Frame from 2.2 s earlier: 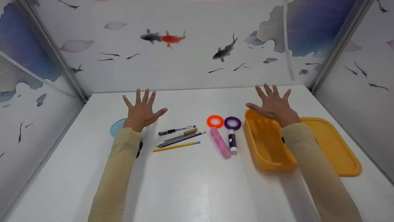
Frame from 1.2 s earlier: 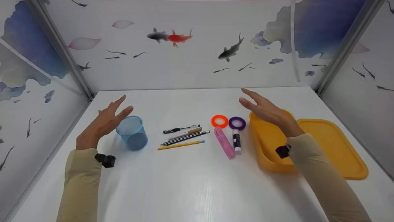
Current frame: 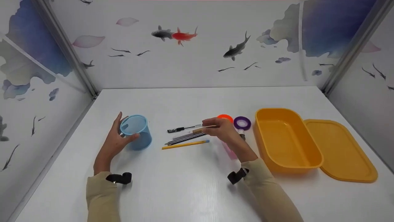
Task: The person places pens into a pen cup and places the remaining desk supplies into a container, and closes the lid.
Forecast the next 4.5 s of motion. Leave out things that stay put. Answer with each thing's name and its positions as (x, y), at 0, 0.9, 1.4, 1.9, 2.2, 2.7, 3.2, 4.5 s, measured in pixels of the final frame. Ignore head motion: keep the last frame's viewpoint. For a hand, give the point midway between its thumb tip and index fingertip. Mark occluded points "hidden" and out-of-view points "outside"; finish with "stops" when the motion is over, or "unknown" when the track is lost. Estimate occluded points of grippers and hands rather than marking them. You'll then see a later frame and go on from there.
yellow pencil: (185, 145) (185, 145) (185, 145) (185, 145) (182, 143) (178, 134) (168, 123) (145, 122)
glue stick: (242, 136) (242, 136) (243, 141) (248, 142) stops
left hand: (132, 124) (135, 126) (137, 129) stops
right hand: (205, 127) (205, 140) (207, 143) (207, 144) (203, 141) (195, 120) (183, 106) (158, 109)

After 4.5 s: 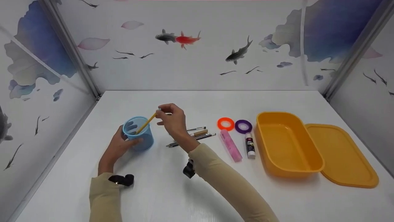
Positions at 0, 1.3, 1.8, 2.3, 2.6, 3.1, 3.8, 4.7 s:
black gel pen: (191, 129) (191, 129) (191, 129) (191, 129) (191, 129) (188, 128) (187, 124) (177, 116)
right hand: (161, 110) (176, 117) (191, 119) (198, 123) (200, 124) (202, 126) (199, 123) (185, 102)

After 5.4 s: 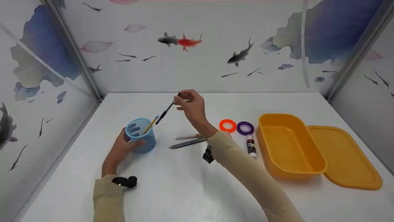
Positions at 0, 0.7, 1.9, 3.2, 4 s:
black gel pen: (168, 109) (155, 117) (151, 123) stops
right hand: (180, 97) (167, 105) (165, 115) (197, 123) (200, 131)

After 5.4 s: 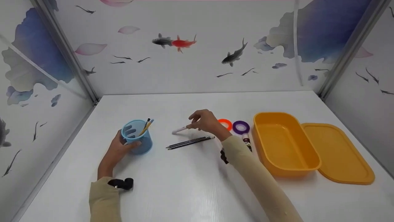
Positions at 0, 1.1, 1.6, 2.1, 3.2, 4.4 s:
white marker with gold cap: (187, 128) (161, 110) (154, 111) (147, 121) (142, 129) (142, 129)
right hand: (192, 125) (174, 100) (167, 101) (158, 110) (155, 124) (197, 131)

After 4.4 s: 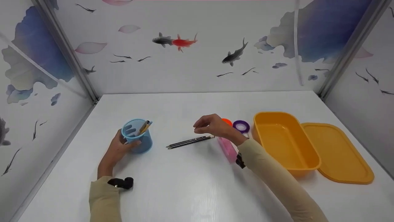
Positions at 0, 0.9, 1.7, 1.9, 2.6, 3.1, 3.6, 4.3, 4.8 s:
black striped pencil: (188, 141) (188, 141) (188, 140) (189, 139) (187, 133) (181, 122) (172, 116) (166, 100) (153, 109)
pink plastic case: (228, 149) (228, 149) (215, 147) (218, 148) (222, 150) stops
right hand: (197, 131) (208, 139) (208, 140) (207, 139) (203, 127) (195, 113) (186, 103) (181, 84) (167, 93)

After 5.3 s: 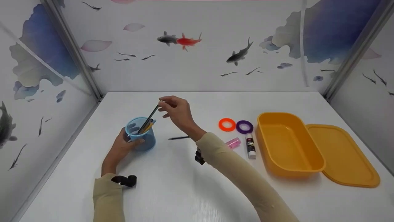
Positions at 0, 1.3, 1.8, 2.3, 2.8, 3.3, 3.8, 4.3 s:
black striped pencil: (186, 138) (186, 138) (186, 138) (186, 138) (191, 136) (191, 137) (190, 131) (189, 126)
right hand: (163, 103) (174, 120) (190, 130) (205, 133) (212, 137) (211, 136) (207, 127) (203, 116)

